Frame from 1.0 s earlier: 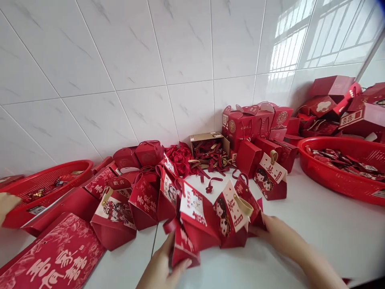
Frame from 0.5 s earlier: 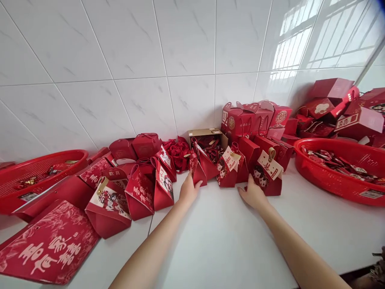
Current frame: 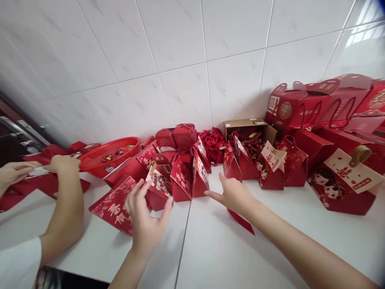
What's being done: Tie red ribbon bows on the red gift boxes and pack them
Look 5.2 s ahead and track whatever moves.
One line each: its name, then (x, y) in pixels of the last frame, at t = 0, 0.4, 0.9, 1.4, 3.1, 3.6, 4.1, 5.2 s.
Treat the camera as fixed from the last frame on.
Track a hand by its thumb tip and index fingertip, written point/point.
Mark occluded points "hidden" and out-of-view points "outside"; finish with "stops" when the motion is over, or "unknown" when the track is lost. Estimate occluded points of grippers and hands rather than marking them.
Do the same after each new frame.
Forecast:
bunch of three triangular red gift bags: (179, 180) (179, 176) (231, 207) (275, 181) (294, 186) stops
red floral gift bag with white characters: (117, 206) (117, 206) (117, 206) (117, 206) (128, 208) (212, 175) (221, 173) (221, 173)
square red gift box with rope handles: hidden hidden (184, 163) (184, 163) (184, 163) (184, 163) (189, 159) (216, 230)
red satin ribbon: (242, 222) (242, 222) (242, 222) (242, 222) (242, 222) (276, 232) (319, 244) (326, 261)
left hand: (170, 198)/(152, 181) (176, 190)/(165, 178) (229, 224)/(225, 211) (262, 197)/(270, 177) (123, 210)/(112, 205) (218, 182)/(209, 177) (194, 160)/(187, 152) (187, 244)/(195, 266)
right hand: (207, 192)/(218, 178) (190, 186)/(203, 184) (246, 234)/(256, 222) (298, 193)/(307, 181) unknown

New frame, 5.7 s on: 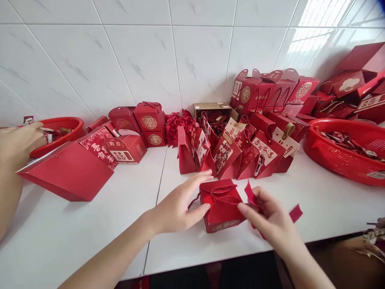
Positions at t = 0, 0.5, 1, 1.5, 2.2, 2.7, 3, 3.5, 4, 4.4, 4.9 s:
square red gift box with rope handles: (221, 206) (213, 227) (200, 209) (205, 219) (206, 219) (204, 220) (205, 218) (199, 222) (201, 222) (205, 215) (205, 215)
red satin ribbon: (265, 209) (261, 206) (258, 219) (255, 222) (223, 207) (200, 193) (204, 211) (210, 240) (211, 238) (197, 208) (209, 208)
left hand: (204, 205)/(214, 180) (210, 167)/(200, 183) (193, 193)/(199, 179) (201, 208)/(211, 198) (203, 198)/(203, 206) (189, 180)/(191, 187) (188, 233)/(187, 219) (170, 223)/(164, 218) (173, 203)/(176, 216) (142, 218)/(142, 213) (183, 210)/(173, 225)
right hand: (242, 200)/(249, 207) (256, 195)/(253, 205) (234, 191)/(251, 209) (223, 197)/(241, 212) (219, 199)/(235, 214) (204, 197)/(199, 194) unknown

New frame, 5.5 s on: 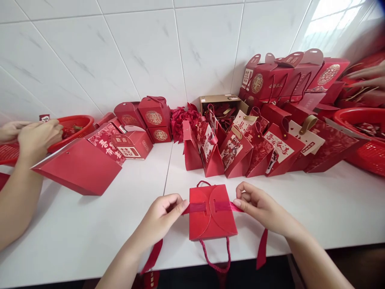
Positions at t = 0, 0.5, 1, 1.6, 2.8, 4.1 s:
red satin ribbon: (211, 207) (207, 204) (210, 200) (211, 209) (221, 234) (227, 199)
left hand: (188, 198)/(177, 212) (185, 228)/(192, 223) (154, 204)/(157, 193) (109, 191)/(125, 180) (190, 141)/(195, 175) (165, 222)/(168, 196)
right hand: (234, 197)/(240, 200) (248, 211)/(237, 215) (261, 197)/(263, 197) (294, 194)/(291, 191) (250, 121)/(245, 137) (297, 192)/(288, 181)

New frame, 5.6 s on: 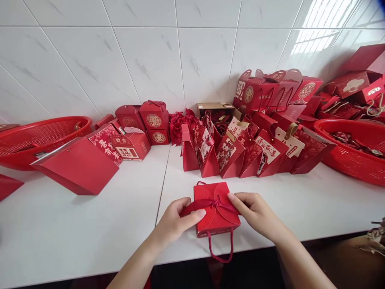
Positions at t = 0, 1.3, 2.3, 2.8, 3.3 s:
square red gift box with rope handles: (215, 209) (220, 230) (216, 228) (210, 220) (224, 220)
red satin ribbon: (215, 204) (218, 213) (214, 222) (211, 211) (219, 209)
left hand: (205, 210)/(194, 216) (203, 222)/(226, 211) (195, 208)/(192, 221) (194, 190)/(189, 196) (186, 202)/(180, 186)
right hand: (229, 195)/(246, 211) (220, 225)/(226, 227) (240, 223)/(241, 229) (238, 234)/(238, 243) (230, 214)/(223, 200)

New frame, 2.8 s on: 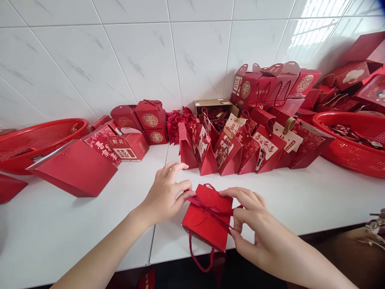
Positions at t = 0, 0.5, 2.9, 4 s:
square red gift box with rope handles: (208, 218) (219, 217) hidden hidden
red satin ribbon: (209, 209) (217, 206) hidden hidden
small red gift box with cream label: (129, 146) (129, 146) (127, 146) (170, 178)
left hand: (191, 188)/(187, 194) (184, 200)/(177, 185) (137, 149)/(115, 140) (143, 119)/(142, 134)
right hand: (236, 231)/(236, 239) (227, 211)/(220, 198) (225, 223)/(208, 221) unknown

